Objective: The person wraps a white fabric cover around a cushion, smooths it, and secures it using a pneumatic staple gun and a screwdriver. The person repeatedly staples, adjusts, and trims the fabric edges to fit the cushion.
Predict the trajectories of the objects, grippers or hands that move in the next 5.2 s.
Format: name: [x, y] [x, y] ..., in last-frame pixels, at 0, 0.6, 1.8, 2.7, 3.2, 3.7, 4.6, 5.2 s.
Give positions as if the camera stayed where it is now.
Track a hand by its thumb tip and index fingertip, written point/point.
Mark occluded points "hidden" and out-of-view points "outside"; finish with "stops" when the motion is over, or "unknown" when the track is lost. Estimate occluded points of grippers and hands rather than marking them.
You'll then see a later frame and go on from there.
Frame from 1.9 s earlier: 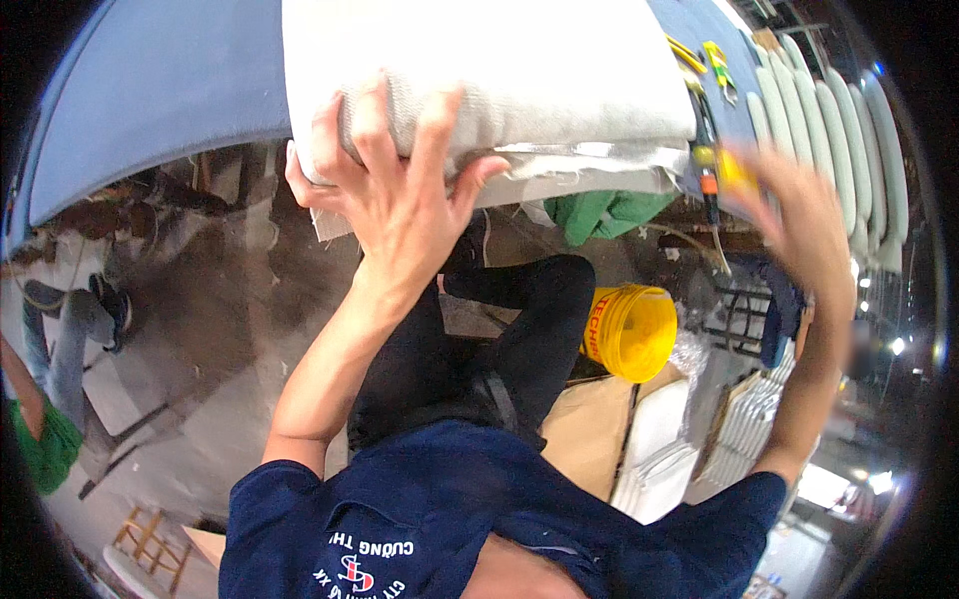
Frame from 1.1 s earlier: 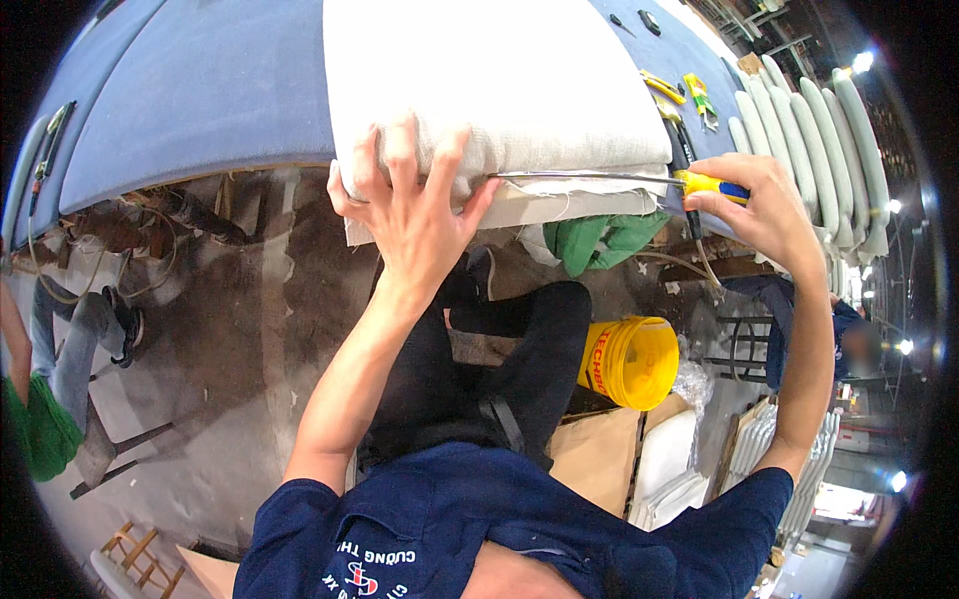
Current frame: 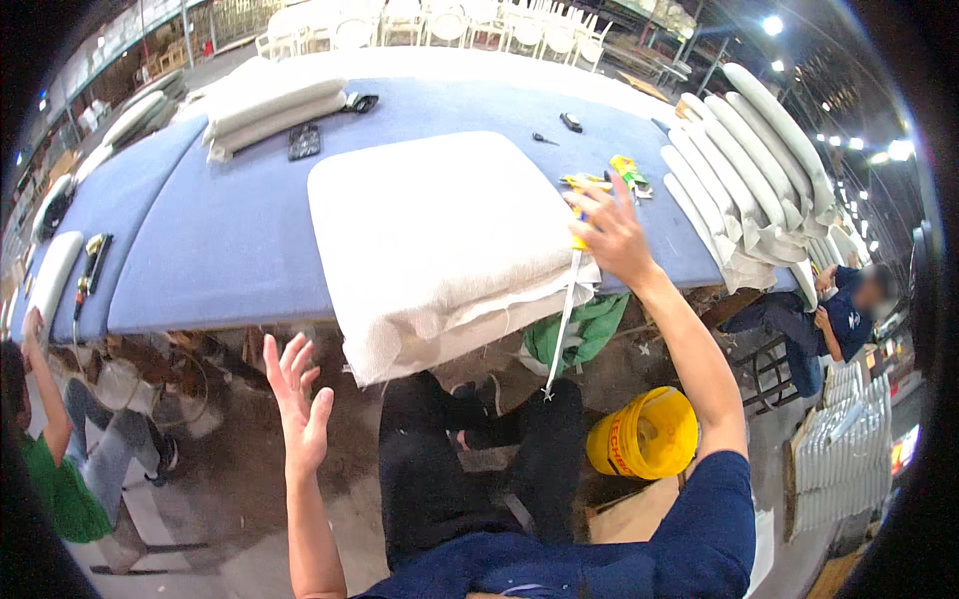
white fabric-covered cushion: [442, 240] [470, 242] [500, 245] [500, 246] [494, 260] [472, 236] [477, 257] [472, 253]
long screwdriver with yellow and blue handle: [572, 277] [718, 247] [685, 232] stops
left hand: [335, 386]/[278, 331] [375, 369]/[387, 307] [422, 365]/[426, 336] [461, 323]/[497, 320] [459, 338]/[488, 292] [457, 338]/[499, 295] [485, 356]/[477, 296] [468, 354]/[481, 297]
right hand: [592, 228]/[582, 219] [704, 255]/[695, 258] [511, 363]/[514, 350] [475, 364]/[483, 335] [502, 370]/[505, 347] [470, 341]/[479, 331] [488, 355]/[487, 337] [511, 344]/[508, 317]

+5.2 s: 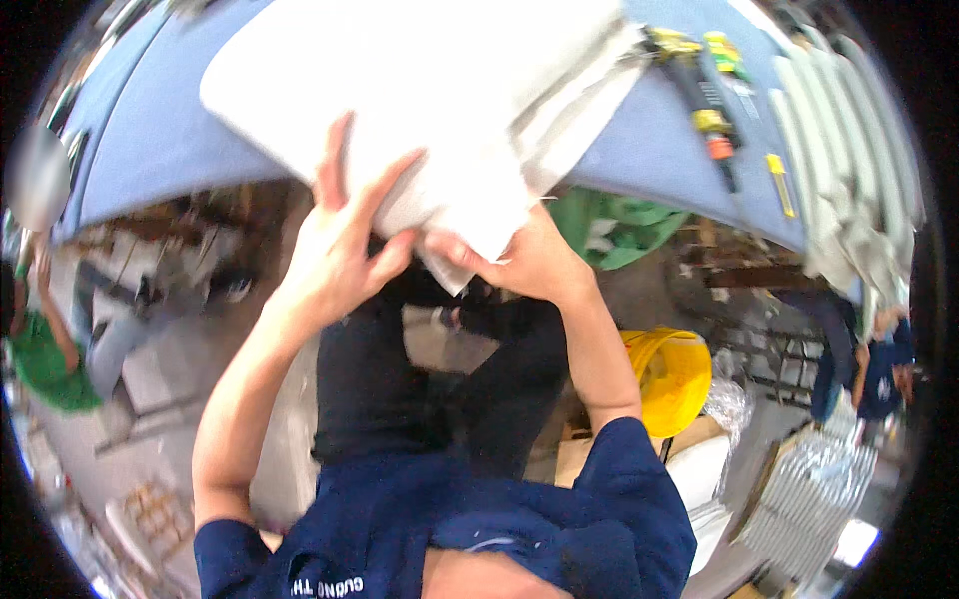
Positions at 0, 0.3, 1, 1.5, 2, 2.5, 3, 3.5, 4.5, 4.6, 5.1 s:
white fabric-covered cushion: [427, 82] [442, 50] [439, 69] [444, 76] [391, 48] [380, 55] [403, 61] [404, 43] [370, 53] [375, 54] [374, 77]
yellow and black pneumatic staple gun: [694, 93] [710, 96] [503, 312] [491, 298] [736, 149] [723, 150] stops
left hand: [393, 235]/[411, 151] [425, 219]/[435, 143] [411, 213]/[423, 148] [389, 218]/[419, 149] [396, 198]/[384, 133] [397, 199]/[338, 103] [365, 211]/[328, 128] [381, 216]/[365, 131] [398, 203]/[380, 124] [402, 208]/[398, 134] [405, 228]/[379, 148]
right hand: [457, 231]/[459, 186] [677, 96]/[701, 67] [478, 322]/[480, 272] [471, 312]/[471, 273] [714, 147]/[737, 130] [451, 220]/[440, 214] [396, 226]/[401, 219] [414, 229]/[409, 251] [445, 227]/[433, 253] [448, 224]/[434, 250] [417, 242]/[398, 264]

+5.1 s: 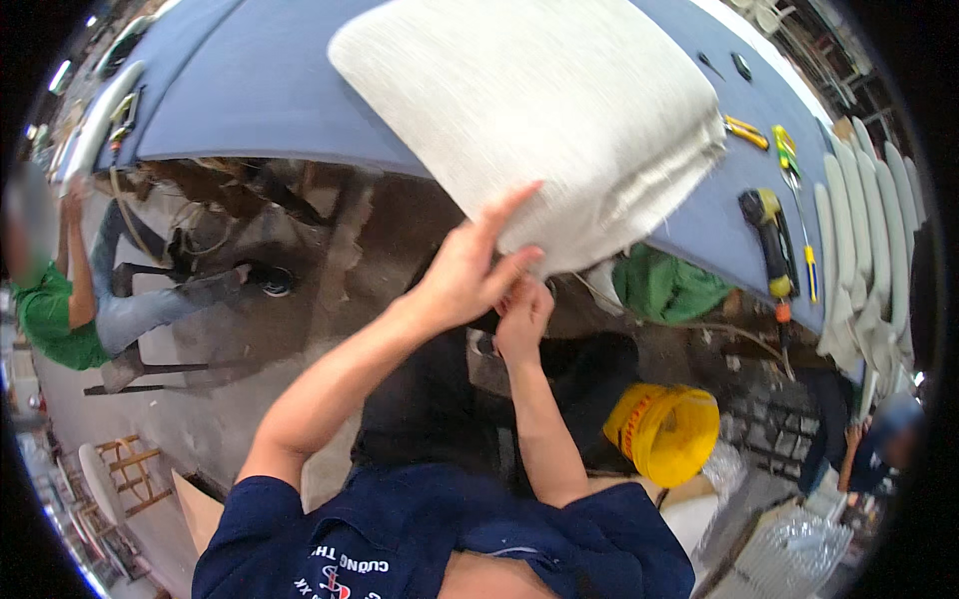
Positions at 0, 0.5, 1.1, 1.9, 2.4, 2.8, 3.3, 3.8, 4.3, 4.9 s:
white fabric-covered cushion: [536, 120] [547, 127] [558, 133] [556, 140] [563, 132] [558, 135] [565, 116] [564, 114] [561, 126] [549, 123]
yellow and black pneumatic staple gun: [772, 243] [772, 243] [772, 243] [772, 243] [714, 348] [556, 335] [622, 294] [773, 253] stops
left hand: [536, 262]/[527, 185] [501, 251]/[532, 165] [522, 243]/[516, 159] [540, 257]/[550, 187] [525, 255]/[532, 193] [481, 256]/[517, 204] [499, 224]/[517, 162] [437, 216]/[435, 130] [482, 230]/[482, 134] [497, 235]/[467, 154]
right hand: [529, 275]/[500, 290] [550, 265]/[556, 286] [515, 275]/[494, 295] [759, 251]/[792, 231] [669, 343]/[667, 309] [514, 345]/[528, 312] [586, 305]/[619, 269] [717, 240]/[732, 227] [508, 250]/[485, 261] [494, 259]/[461, 265]

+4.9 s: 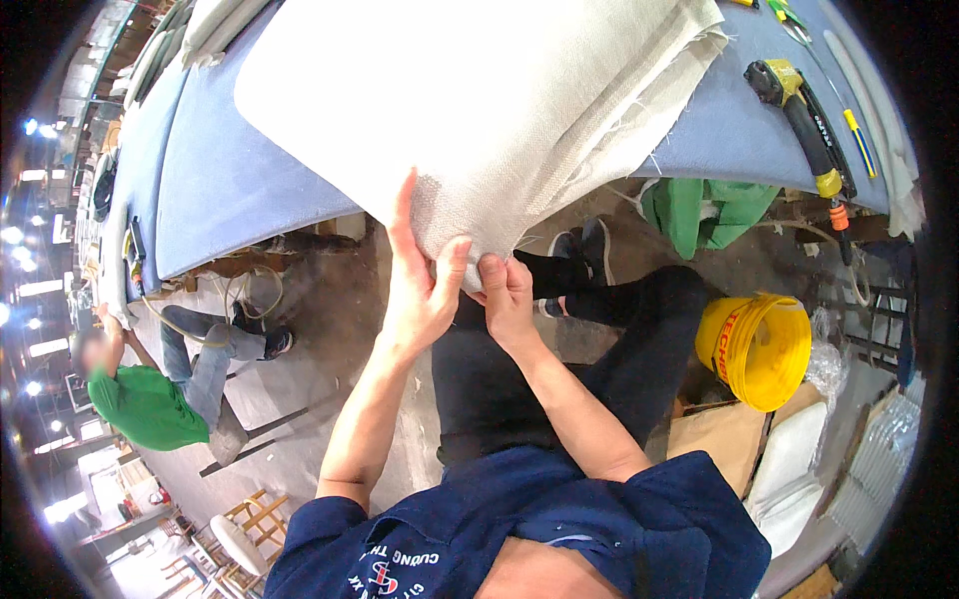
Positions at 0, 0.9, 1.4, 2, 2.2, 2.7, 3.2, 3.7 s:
yellow and black pneumatic staple gun: [805, 127] [805, 127] [798, 110] [597, 325] [585, 311] [555, 303] [561, 275] [643, 297]
left hand: [466, 239]/[398, 170] [477, 228]/[443, 176] [482, 215]/[462, 162] [473, 224]/[450, 168] [478, 227]/[451, 169] [459, 239]/[446, 172] [451, 223]/[430, 158] [385, 48]/[377, 2]
right hand: [488, 253]/[462, 267] [488, 255]/[477, 266] [785, 114]/[800, 72] [542, 334]/[547, 311] [527, 327]/[532, 302] [518, 320]/[515, 305] [527, 308]/[529, 290] [601, 314]/[603, 299]

